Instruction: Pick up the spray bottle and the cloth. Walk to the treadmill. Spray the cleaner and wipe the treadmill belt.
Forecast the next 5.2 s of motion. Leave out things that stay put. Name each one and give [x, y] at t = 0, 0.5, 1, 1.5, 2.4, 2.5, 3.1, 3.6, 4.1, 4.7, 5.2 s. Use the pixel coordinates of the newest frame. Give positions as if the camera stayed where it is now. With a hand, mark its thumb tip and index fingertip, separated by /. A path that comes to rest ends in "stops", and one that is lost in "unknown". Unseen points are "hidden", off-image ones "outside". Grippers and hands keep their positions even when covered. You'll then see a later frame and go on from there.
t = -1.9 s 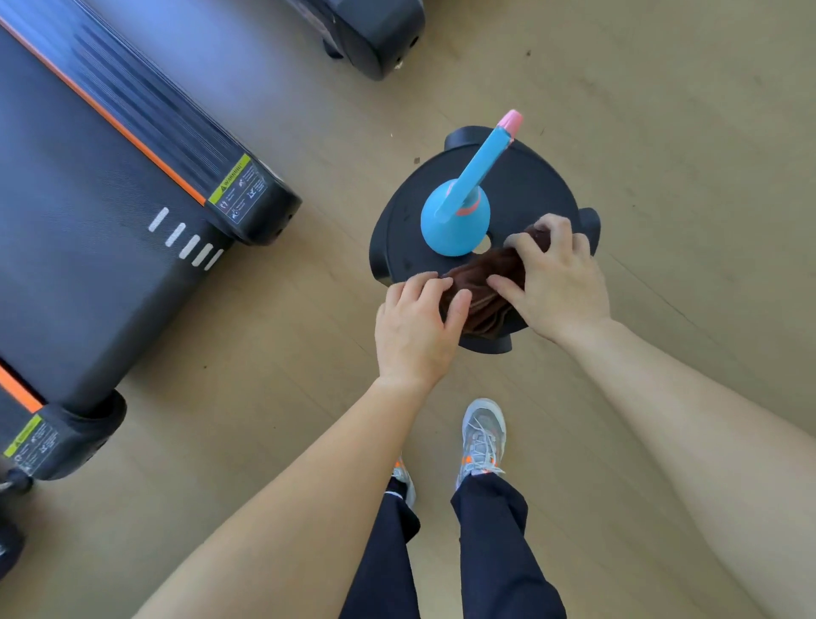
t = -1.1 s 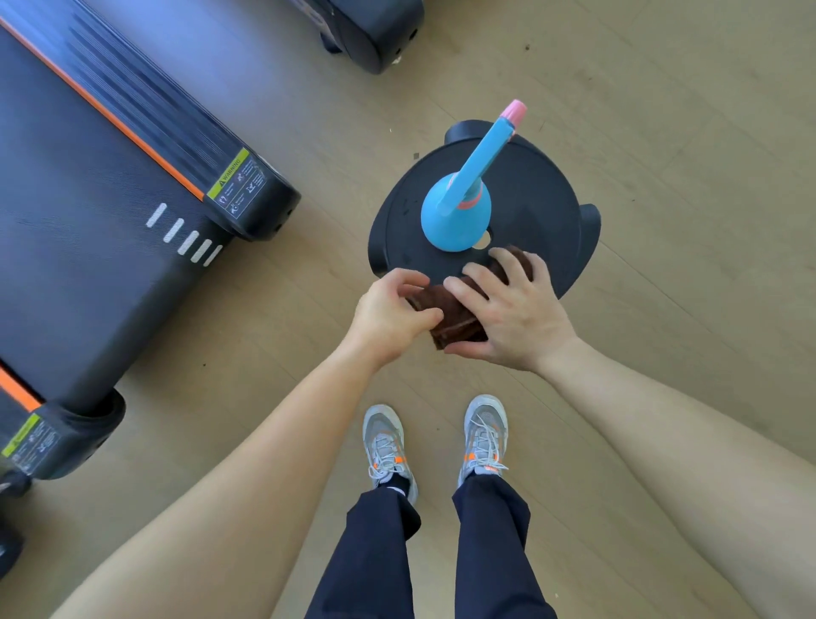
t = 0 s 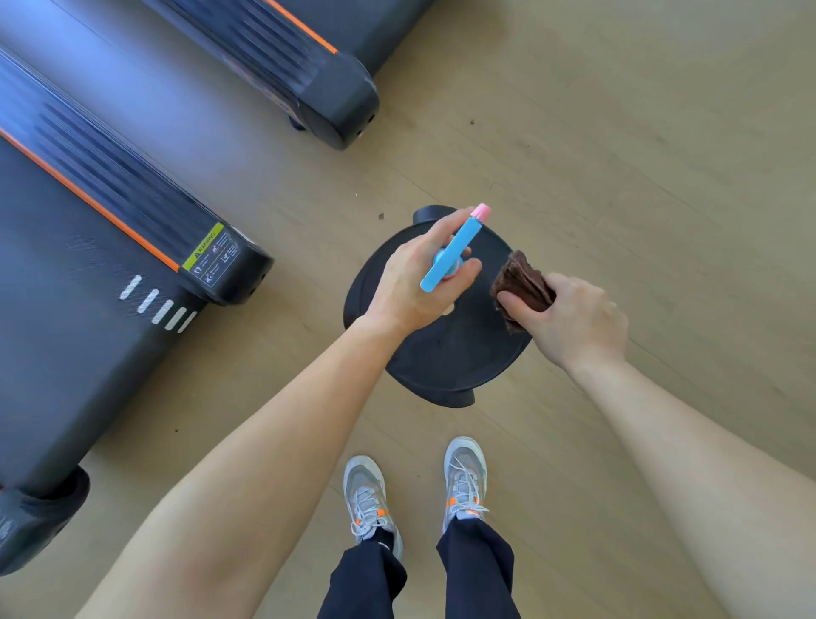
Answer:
blue and pink spray bottle: [442, 267] [285, 340] outside hidden hidden hidden hidden hidden outside outside outside
brown cloth: [523, 288] [413, 299] hidden hidden hidden hidden hidden hidden outside outside outside
left hand: [472, 262]/[467, 216] [274, 319]/[273, 242] unknown
right hand: [504, 291]/[539, 303] [387, 318]/[448, 312] unknown

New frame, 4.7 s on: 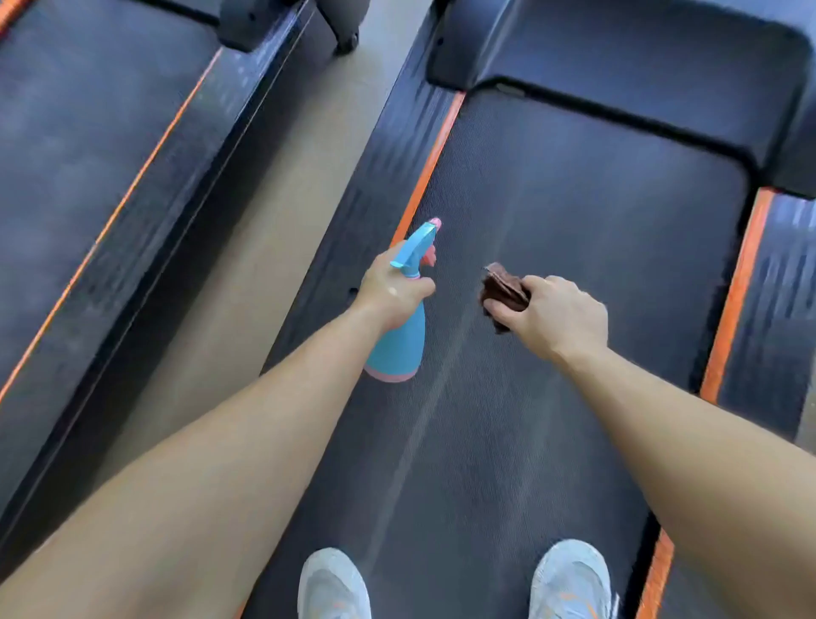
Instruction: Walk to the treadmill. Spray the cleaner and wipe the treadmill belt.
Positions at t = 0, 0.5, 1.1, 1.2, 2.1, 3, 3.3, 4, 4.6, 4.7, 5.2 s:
blue and pink spray bottle: [400, 316] [440, 247] [449, 228] [445, 209] [452, 185] [428, 182] [426, 181] [421, 181] [418, 172] [420, 174] [419, 180]
brown cloth: [505, 294] [543, 200] [534, 210] [528, 188] [534, 170] [497, 95] [480, 112] [474, 122] [454, 150] [460, 114] [466, 101]
left hand: [427, 290]/[444, 254] [460, 215]/[465, 201] [476, 202]/[487, 172] [473, 186]/[489, 155] [474, 158]/[487, 131] [447, 161]/[461, 118] [447, 162]/[461, 123] [444, 158]/[451, 127] [441, 149]/[447, 113] [443, 151]/[449, 110] [439, 158]/[449, 116]
right hand: [488, 299]/[519, 303] [529, 210]/[564, 206] [523, 224]/[547, 211] [522, 203]/[547, 189] [522, 181]/[535, 155] [486, 108]/[501, 94] [484, 119]/[488, 93] [472, 137]/[485, 116] [456, 166]/[458, 142] [465, 123]/[472, 104] [465, 112]/[473, 95]

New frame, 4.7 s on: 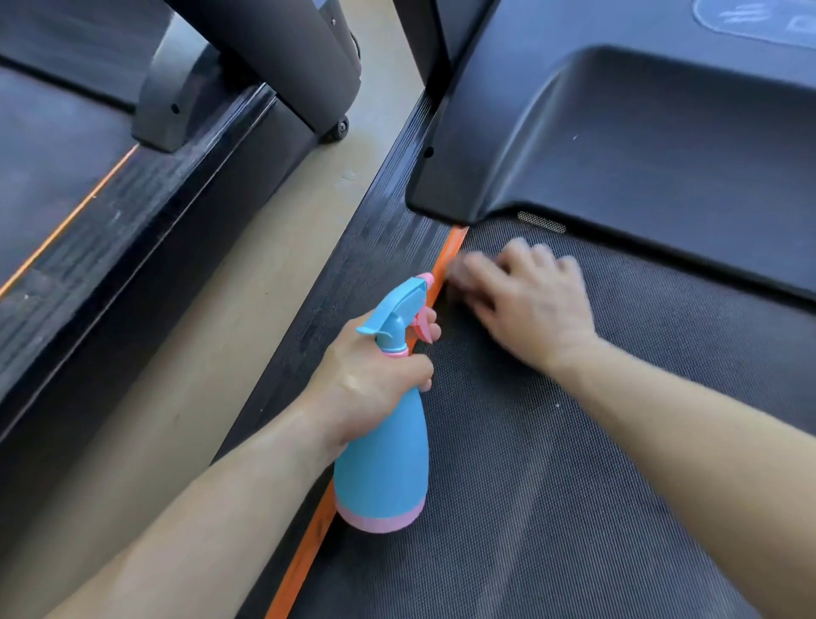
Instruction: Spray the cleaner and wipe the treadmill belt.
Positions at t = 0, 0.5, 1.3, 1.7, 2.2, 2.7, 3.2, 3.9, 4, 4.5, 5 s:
blue and pink spray bottle: [384, 420] [384, 424] [394, 430] [398, 431] [457, 446] [554, 472] [492, 449] [493, 422] [487, 418] [480, 411] [489, 412]
brown cloth: [468, 276] [477, 258] [483, 334] [490, 375] [596, 419] [714, 453] [623, 328] [586, 332] [603, 267] [597, 259] [615, 281]
left hand: [429, 379]/[444, 304] [423, 380]/[444, 311] [434, 387]/[455, 315] [441, 388]/[463, 314] [505, 409]/[549, 344] [628, 443]/[644, 412] [534, 417]/[566, 368] [546, 393]/[578, 352] [535, 389]/[564, 351] [527, 380]/[553, 347] [550, 381]/[567, 340]
right hand: [475, 290]/[486, 262] [474, 275]/[489, 249] [487, 344]/[493, 303] [486, 392]/[496, 352] [594, 441]/[589, 390] [707, 477]/[728, 428] [616, 348]/[639, 322] [593, 356]/[600, 320] [605, 291]/[627, 264] [594, 279]/[616, 255] [611, 300]/[634, 272]

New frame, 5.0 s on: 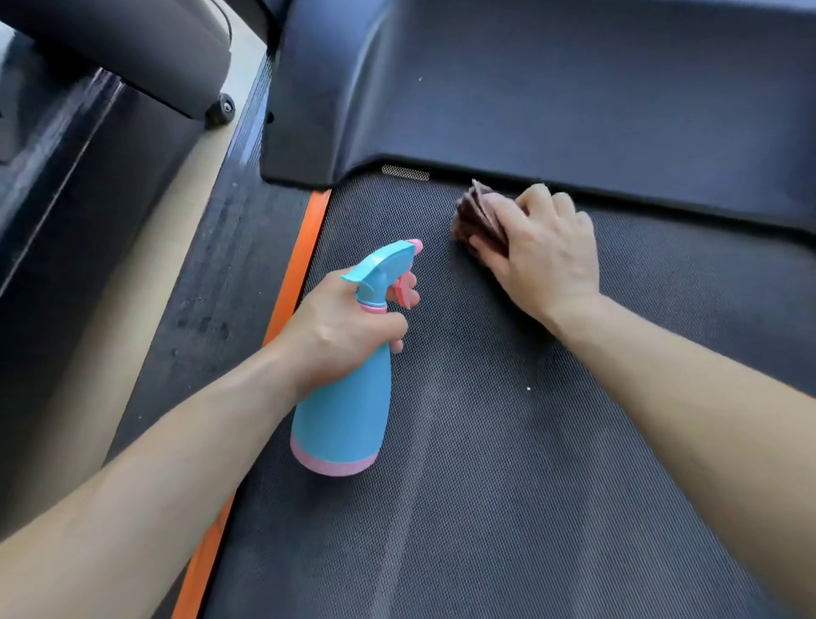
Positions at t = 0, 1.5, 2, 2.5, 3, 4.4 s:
blue and pink spray bottle: [349, 371] [424, 356] [465, 375] [565, 382] [521, 356] [475, 364]
brown cloth: [479, 219] [553, 323] [615, 368] [652, 416] [631, 304] [574, 223]
left hand: [399, 329]/[422, 286] [485, 330]/[512, 292] [535, 354]/[564, 306] [643, 357]/[641, 349] [593, 342]/[603, 302] [530, 323]/[558, 282]
right hand: [476, 239]/[497, 208] [555, 342]/[570, 296] [621, 392]/[637, 338] [655, 440]/[680, 389] [630, 329]/[658, 295] [574, 244]/[597, 221]

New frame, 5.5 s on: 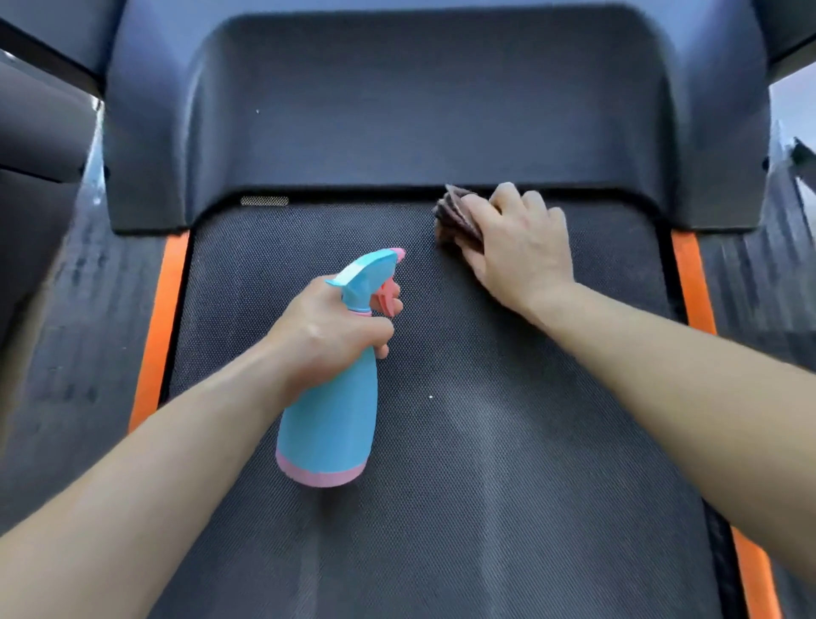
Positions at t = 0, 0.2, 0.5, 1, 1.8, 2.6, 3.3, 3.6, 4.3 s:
blue and pink spray bottle: [335, 380] [324, 383] [328, 392] [428, 405] [396, 394] [394, 401] [420, 393] [430, 427] [508, 472]
brown cloth: [456, 218] [449, 350] [444, 247] [604, 293] [621, 226] [626, 305] [555, 275] [558, 430] [615, 447]
left hand: [386, 341]/[406, 301] [376, 345]/[400, 304] [384, 350]/[408, 307] [498, 377]/[525, 338] [459, 364]/[479, 325] [451, 368]/[482, 332] [489, 373]/[511, 338] [497, 408]/[541, 358] [572, 449]/[605, 414]
right hand: [463, 243]/[477, 211] [460, 374]/[452, 327] [451, 272]/[465, 237] [605, 316]/[637, 294] [620, 254]/[649, 244] [635, 325]/[667, 312] [558, 289]/[583, 264] [565, 446]/[579, 401] [615, 462]/[655, 433]

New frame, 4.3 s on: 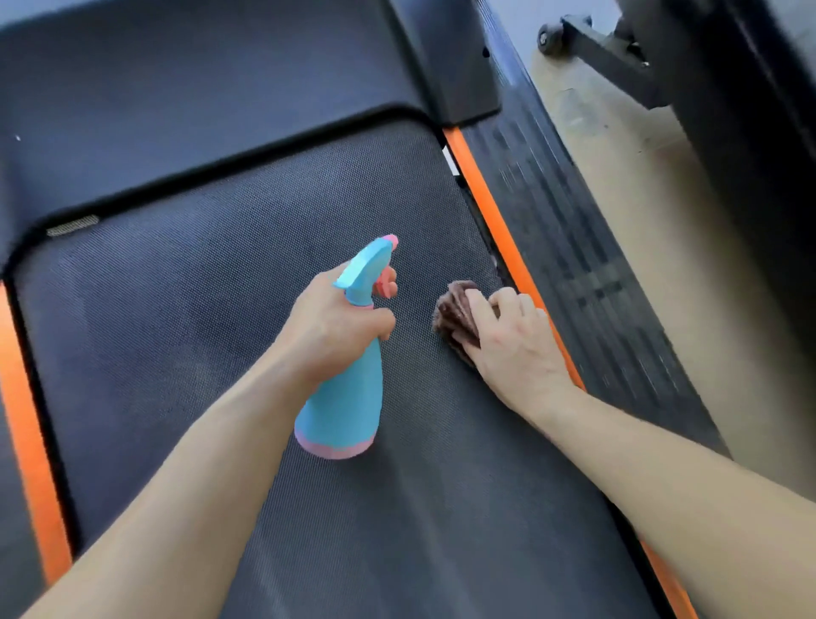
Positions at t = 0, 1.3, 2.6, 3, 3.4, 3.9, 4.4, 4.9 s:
blue and pink spray bottle: [345, 361] [323, 399] [318, 446] [311, 444] [287, 488] [248, 515] [249, 496] [231, 521]
brown cloth: [456, 318] [447, 239] [481, 330] [433, 238] [378, 281] [361, 302] [348, 337] [369, 373]
left hand: [389, 325]/[399, 290] [368, 355]/[379, 315] [363, 399]/[382, 363] [361, 400]/[372, 359] [333, 435]/[343, 395] [287, 459]/[292, 404] [278, 450]/[281, 397] [264, 471]/[272, 425]
right hand: [460, 329]/[479, 295] [458, 263]/[476, 251] [490, 346]/[511, 321] [433, 256]/[459, 236] [382, 295]/[402, 261] [364, 317]/[387, 284] [355, 351]/[367, 310] [370, 385]/[376, 341]

